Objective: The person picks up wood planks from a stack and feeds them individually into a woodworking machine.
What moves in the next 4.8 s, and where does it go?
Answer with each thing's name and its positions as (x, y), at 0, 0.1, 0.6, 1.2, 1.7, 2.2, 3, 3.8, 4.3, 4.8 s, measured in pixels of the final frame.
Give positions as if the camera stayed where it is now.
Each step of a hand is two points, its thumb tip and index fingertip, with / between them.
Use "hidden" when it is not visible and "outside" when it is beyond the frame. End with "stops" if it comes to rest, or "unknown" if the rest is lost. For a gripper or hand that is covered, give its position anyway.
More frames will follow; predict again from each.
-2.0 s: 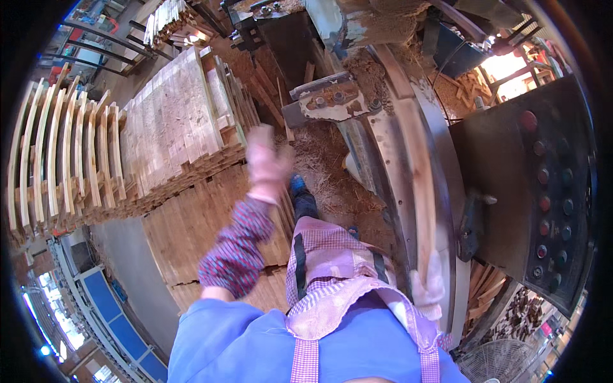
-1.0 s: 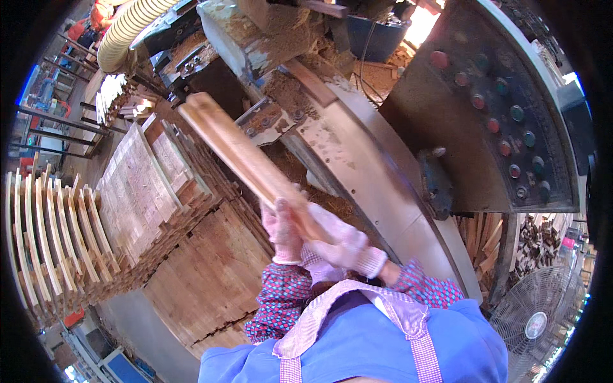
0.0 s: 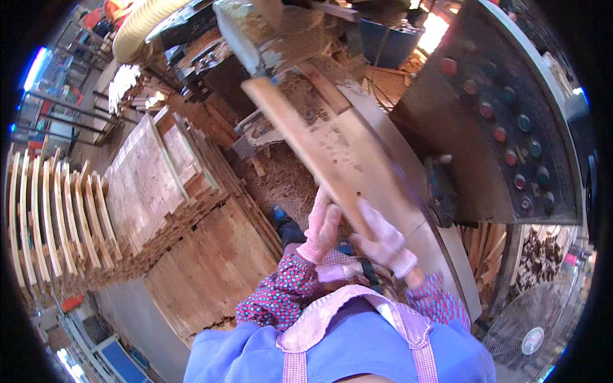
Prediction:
wooden plank: (308, 155) (362, 168) (327, 90) (320, 76) hidden hidden hidden hidden hidden hidden
wooden plank: (168, 156) (168, 156) (163, 151) (273, 162) (339, 98) (317, 81) hidden hidden hidden hidden
wooden plank: hidden hidden (157, 155) (255, 166) (277, 179) (290, 162) (327, 88) hidden hidden hidden
wooden plank: hidden hidden hidden (162, 159) (162, 159) (162, 159) (166, 165) (346, 119) (319, 89) hidden
wooden plank: hidden hidden hidden hidden hidden hidden (160, 166) (282, 177) (295, 161) (340, 109)
left hand: (338, 209)/(329, 181) (308, 204)/(289, 179) (177, 172)/(156, 166) (293, 205)/(289, 190) (302, 208)/(293, 194) (318, 213)/(304, 188) (179, 172)/(177, 171) (305, 204)/(304, 191) (321, 200)/(304, 175) (169, 186)/(147, 183)
right hand: (356, 239)/(365, 201) (391, 252)/(399, 225) (362, 127)/(356, 108) (327, 256)/(329, 220) (359, 135)/(358, 118) (344, 247)/(347, 211) (334, 111)/(333, 92) (378, 177)/(382, 157) (347, 242)/(357, 199) (385, 160)/(387, 140)

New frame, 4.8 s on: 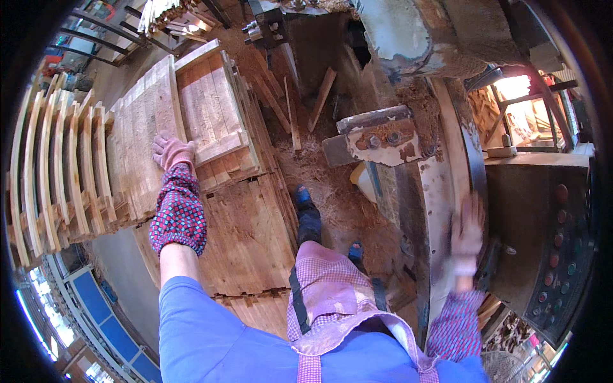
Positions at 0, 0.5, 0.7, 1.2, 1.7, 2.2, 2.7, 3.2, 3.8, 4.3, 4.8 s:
wooden plank: (456, 153) (484, 156) (484, 156) hidden hidden hidden hidden hidden hidden hidden hidden
wooden plank: (176, 113) (290, 213) (413, 253) (459, 148) (449, 107) hidden hidden hidden hidden hidden hidden
wooden plank: (167, 115) (258, 193) (374, 251) (392, 228) (447, 236) (453, 139) (469, 127) hidden hidden hidden hidden
wooden plank: hidden (167, 149) (167, 149) (167, 149) (167, 149) (163, 118) (360, 202) (452, 164) (440, 98) hidden hidden
wooden plank: hidden hidden hidden hidden hidden (153, 120) (353, 217) (403, 236) (457, 231) (447, 128) (481, 124)
wooden plank: hidden hidden hidden hidden hidden hidden (162, 138) (162, 138) (162, 138) (147, 128) (302, 204)
wooden plank: hidden hidden hidden hidden hidden hidden hidden hidden hidden (139, 133) (275, 187)
left hand: (190, 142)/(161, 132) (303, 223)/(297, 193) (383, 277)/(376, 242) (389, 258)/(382, 231) (342, 222)/(330, 192) (176, 150)/(155, 141) (365, 253)/(356, 217) (391, 256)/(388, 229) (309, 188)/(283, 160) (165, 157)/(144, 148) (309, 238)/(301, 206)
right hand: (458, 214)/(469, 195) (334, 281)/(343, 226) (386, 306)/(409, 272) (453, 194)/(462, 174) (424, 305)/(448, 285) (455, 177)/(460, 157) (357, 298)/(381, 256) (446, 224)/(456, 208) (421, 303)/(441, 282) (449, 186)/(455, 168) (343, 283)/(360, 232)

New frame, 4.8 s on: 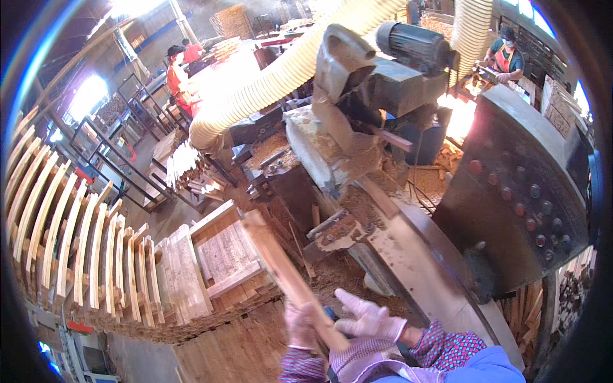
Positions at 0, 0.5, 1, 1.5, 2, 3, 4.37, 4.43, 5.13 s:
wooden plank: (292, 276) (419, 256) (387, 213) hidden hidden hidden hidden hidden hidden
wooden plank: (283, 280) (352, 272) (341, 255) (416, 240) (381, 207) hidden hidden hidden hidden
wooden plank: (196, 269) (196, 269) (196, 269) (196, 269) (200, 276) (393, 213) hidden hidden hidden
wooden plank: hidden hidden hidden hidden (195, 274) (339, 270) (365, 201) (365, 201) hidden
wooden plank: hidden hidden hidden hidden hidden (208, 271) (241, 274) (263, 279) (391, 213)
wooden plank: hidden hidden hidden hidden hidden hidden (235, 280) (256, 286) (339, 270)
left hand: (309, 305)/(303, 291) (374, 295)/(367, 288) (371, 282)/(364, 271) (237, 284)/(213, 276) (212, 290)/(205, 289) (359, 296)/(356, 289) (256, 296)/(257, 291) (285, 300)/(283, 293) (368, 299)/(362, 289)
right hand: (338, 327)/(341, 292) (442, 318)/(448, 298) (377, 298)/(381, 266) (443, 294)/(445, 275) (388, 222)/(384, 207) (416, 243)/(417, 229) (352, 288)/(347, 267) (332, 321)/(333, 288) (413, 246)/(412, 234)

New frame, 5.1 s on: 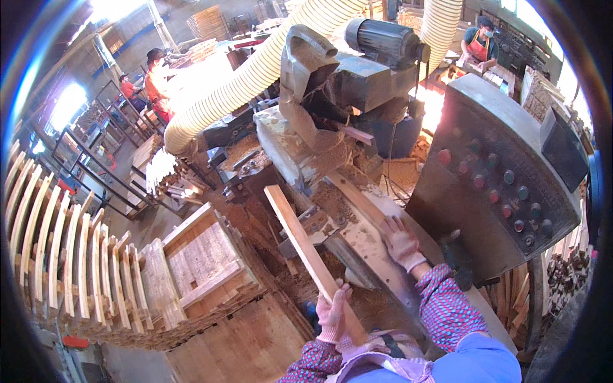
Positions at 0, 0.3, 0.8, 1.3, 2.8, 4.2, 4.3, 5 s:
wooden plank: (362, 203) (348, 199) hidden hidden hidden hidden hidden hidden
wooden plank: (312, 262) (295, 238) (384, 212) (353, 195) hidden hidden hidden hidden
wooden plank: (170, 280) (170, 280) (170, 280) (183, 273) (341, 184) hidden hidden hidden
wooden plank: hidden hidden (163, 276) (179, 276) (387, 258) hidden hidden hidden
wooden plank: hidden hidden hidden hidden (169, 280) (367, 262) (382, 261) (350, 195)
wooden plank: hidden hidden hidden hidden (162, 281) (299, 269) (305, 268) (310, 247)
left hand: (343, 290)/(337, 280) (348, 281)/(340, 264) (195, 290)/(173, 287) (192, 290)/(191, 288) (340, 300)/(320, 280) (335, 293)/(334, 284) (337, 293)/(336, 283) (375, 286)/(369, 269)
right hand: (388, 236)/(386, 223) (359, 299)/(359, 268) (417, 263)/(416, 246) (361, 217)/(355, 203) (423, 323)/(428, 300) (408, 331)/(415, 301) (419, 331)/(427, 304) (379, 309)/(383, 277)

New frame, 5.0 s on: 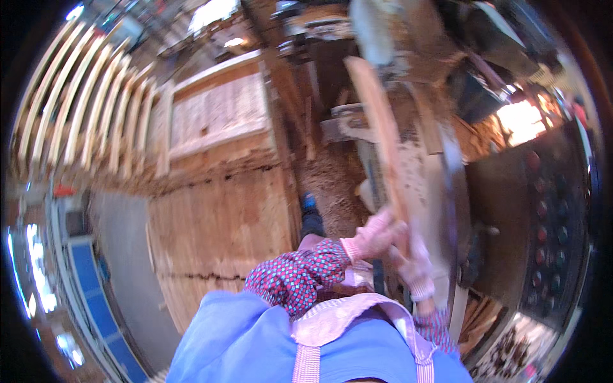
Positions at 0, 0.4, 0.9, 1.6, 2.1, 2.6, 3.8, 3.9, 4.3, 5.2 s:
wooden plank: (386, 148) (415, 153) (391, 112) hidden hidden hidden hidden hidden hidden hidden
wooden plank: (166, 127) (166, 127) (166, 118) (252, 124) (435, 223) (422, 129) hidden hidden hidden hidden
wooden plank: hidden (158, 131) (159, 118) (222, 122) (321, 193) (303, 159) (428, 107) (428, 107) hidden hidden
wooden plank: (217, 138) (217, 138) (217, 138) (217, 138) (217, 138) (217, 138) (263, 185) (285, 189) (431, 203) (417, 96)
wooden plank: hidden hidden hidden (202, 148) hidden hidden (254, 190) (282, 201) (378, 198) (435, 217)
left hand: (401, 226)/(402, 204) (232, 152)/(213, 141) (167, 149)/(153, 143) (289, 176)/(286, 170) (344, 214)/(348, 209) (345, 189)/(340, 178) (278, 206)/(278, 192) (312, 227)/(310, 205) (370, 234)/(365, 203) (313, 161)/(300, 145)
right hand: (390, 252)/(411, 221) (439, 239)/(450, 223) (441, 145)/(445, 130) (301, 217)/(315, 172) (424, 286)/(439, 269) (389, 199)/(394, 168) (336, 222)/(341, 187) (329, 260)/(335, 220) (423, 272)/(436, 257) (420, 292)/(436, 278)

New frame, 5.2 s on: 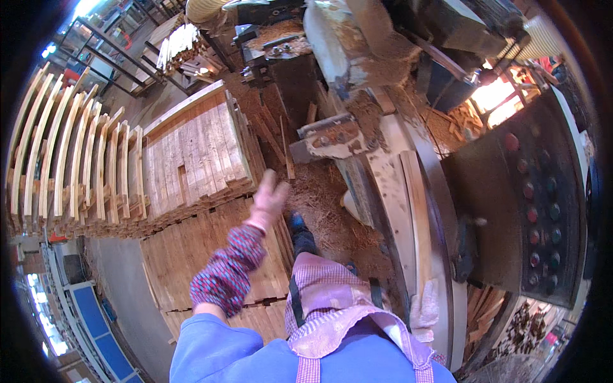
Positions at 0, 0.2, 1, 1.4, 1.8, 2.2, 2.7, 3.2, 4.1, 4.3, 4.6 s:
wooden plank: (418, 220) (398, 147) hidden hidden hidden hidden hidden hidden hidden hidden hidden
wooden plank: (183, 105) (183, 105) (189, 139) (227, 173) (412, 223) (401, 137) (385, 107) hidden hidden hidden hidden
wooden plank: hidden hidden (184, 144) (222, 179) (333, 202) (304, 199) (398, 211) (405, 144) hidden hidden hidden
wooden plank: hidden hidden hidden hidden hidden hidden (234, 135) (227, 131) (409, 187) (400, 137) (392, 126)
wooden plank: hidden hidden hidden hidden hidden hidden (225, 137) (218, 130) (327, 178) (317, 173) (314, 153)
left hand: (289, 185)/(274, 171) (224, 130)/(213, 126) (206, 146)/(194, 146) (246, 208)/(247, 185) (351, 262)/(352, 227) (335, 250)/(332, 223) (302, 202)/(283, 175) (234, 151)/(215, 142) (354, 235)/(345, 206) (349, 230)/(338, 203) (370, 218)/(351, 187)
right hand: (417, 294)/(431, 278) (425, 229)/(432, 211) (363, 203)/(361, 186) (289, 231)/(296, 204) (406, 306)/(421, 287) (416, 182)/(419, 163) (403, 301)/(419, 281) (418, 197)/(421, 177) (417, 270)/(424, 254) (416, 184)/(418, 167) (355, 249)/(368, 210)

